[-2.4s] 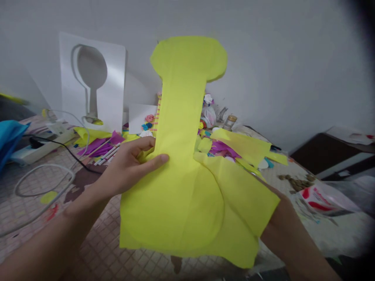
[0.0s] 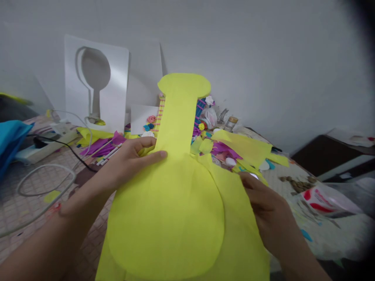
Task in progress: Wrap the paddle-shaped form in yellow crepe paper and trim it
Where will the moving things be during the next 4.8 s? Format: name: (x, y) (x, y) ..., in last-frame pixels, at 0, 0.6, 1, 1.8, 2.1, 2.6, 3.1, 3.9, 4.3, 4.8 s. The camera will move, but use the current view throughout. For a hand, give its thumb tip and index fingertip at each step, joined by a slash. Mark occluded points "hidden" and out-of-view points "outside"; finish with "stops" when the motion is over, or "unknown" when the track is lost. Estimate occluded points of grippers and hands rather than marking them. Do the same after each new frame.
paddle form wrapped in yellow crepe paper: (173, 160) (181, 152) (178, 148) (172, 163) (176, 171) (175, 171) (178, 171) (180, 171) (173, 170) (161, 170)
thin wooden stick: hidden (223, 179) (222, 182) (236, 174) (218, 162) (212, 162) (209, 165) (212, 167) (217, 168) (220, 187)
left hand: (166, 154)/(166, 156) (167, 163)/(166, 162) (161, 171)/(163, 165) (160, 169)/(169, 161) (165, 172)/(174, 166) (165, 169)/(171, 163) (169, 168)/(172, 165) (169, 170)/(172, 167) (166, 165)/(170, 161) (154, 164)/(163, 158)
right hand: (229, 193)/(214, 184) (233, 191)/(221, 181) (237, 198)/(223, 187) (222, 191)/(213, 181) (195, 180)/(192, 177) (189, 180)/(188, 182) (194, 178)/(196, 186) (194, 182)/(198, 189) (200, 177)/(196, 182) (219, 188)/(215, 183)

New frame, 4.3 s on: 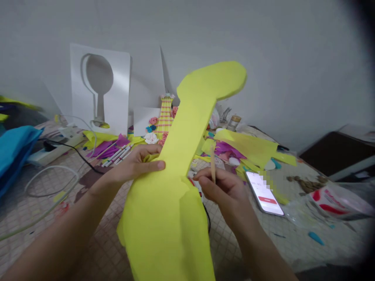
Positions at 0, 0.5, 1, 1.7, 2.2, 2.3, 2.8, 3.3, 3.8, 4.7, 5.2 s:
paddle form wrapped in yellow crepe paper: (173, 170) (162, 170) (158, 171) (160, 161) (142, 157) (142, 158) (135, 159) (132, 160) (130, 159) (128, 163) (130, 163)
thin wooden stick: (213, 168) (221, 187) (224, 215) stops
scissors with red and yellow handles: (213, 184) (213, 184) (214, 183) (240, 159) (239, 171) (239, 172) (233, 170) stops
left hand: (166, 166)/(170, 161) (154, 165)/(163, 159) (151, 169)/(160, 165) (156, 160)/(164, 159) (172, 166)/(169, 181) (172, 167)/(166, 183) (163, 172)/(161, 187) (161, 174)/(162, 183) (166, 175)/(161, 189) (165, 174)/(160, 191) (158, 172)/(159, 189)
right hand: (199, 177)/(196, 182) (222, 189)/(217, 183) (219, 189)/(214, 181) (242, 176)/(243, 167) (245, 186)/(248, 163) (247, 185)/(247, 164) (244, 181)/(241, 161) stops

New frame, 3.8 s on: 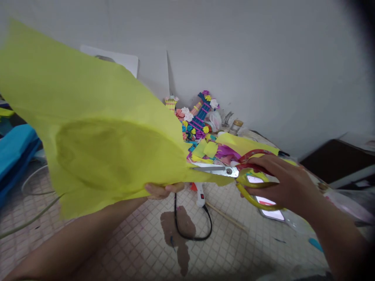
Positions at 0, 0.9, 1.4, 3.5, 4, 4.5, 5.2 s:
paddle form wrapped in yellow crepe paper: (138, 158) (136, 162) (137, 162) hidden hidden (161, 173) (161, 185)
scissors with red and yellow handles: (237, 172) (235, 172) (236, 173) (235, 174) (262, 157) (225, 181) (228, 187)
left hand: (171, 176)/(167, 189) (171, 175)/(166, 191) (163, 173)/(164, 189) unknown
right hand: (245, 183)/(245, 163) (242, 184)/(246, 164) (245, 184)/(247, 164) (239, 185)/(242, 168) (253, 172)/(250, 161) (221, 180)/(224, 186) (182, 183)/(183, 170)

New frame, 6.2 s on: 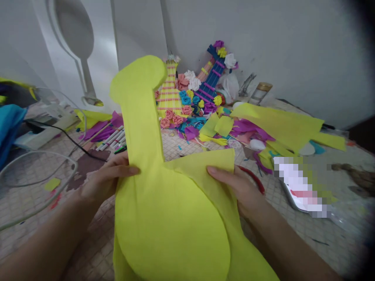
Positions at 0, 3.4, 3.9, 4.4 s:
paddle form wrapped in yellow crepe paper: (152, 180) (147, 163) (150, 167) (149, 167)
left hand: (139, 172)/(149, 162) (133, 154)/(140, 144) (134, 155)/(139, 151) (133, 156)/(139, 148)
right hand: (207, 170)/(200, 165) (208, 178)/(200, 173) (211, 182)/(209, 177) (207, 185)/(200, 181)

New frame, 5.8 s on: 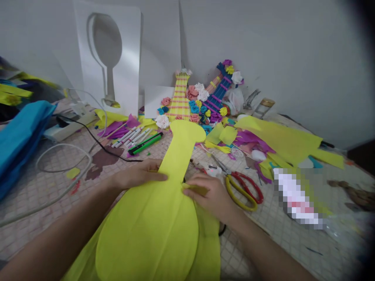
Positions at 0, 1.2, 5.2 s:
paddle form wrapped in yellow crepe paper: (166, 191) (161, 181) (171, 205)
scissors with red and yellow handles: (231, 178) (234, 181) (254, 179)
left hand: (170, 179)/(180, 174) (161, 166)/(169, 158) (149, 154)/(153, 152)
right hand: (185, 190)/(183, 187) (236, 186)/(238, 183) (253, 182)/(258, 180)

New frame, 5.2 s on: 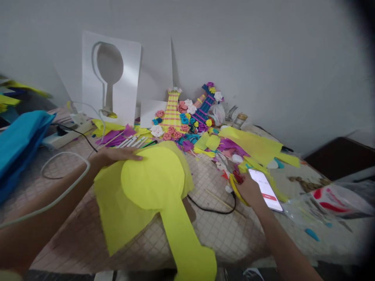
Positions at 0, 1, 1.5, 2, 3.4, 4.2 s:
paddle form wrapped in yellow crepe paper: (167, 199) (177, 199) (177, 201) (176, 200) (173, 202) (173, 201)
scissors with red and yellow handles: (233, 176) (201, 203) (198, 203) (195, 200) (192, 202) (191, 201)
left hand: (149, 157)/(151, 156) (161, 199)/(162, 200) (166, 200)/(165, 201) (167, 199)/(165, 201) (158, 208)/(160, 208) (158, 207)/(161, 208)
right hand: (232, 179)/(237, 178) (207, 210)/(206, 197) (204, 211)/(204, 196) (202, 204)/(204, 194) (201, 209)/(205, 204) (199, 206)/(202, 199)

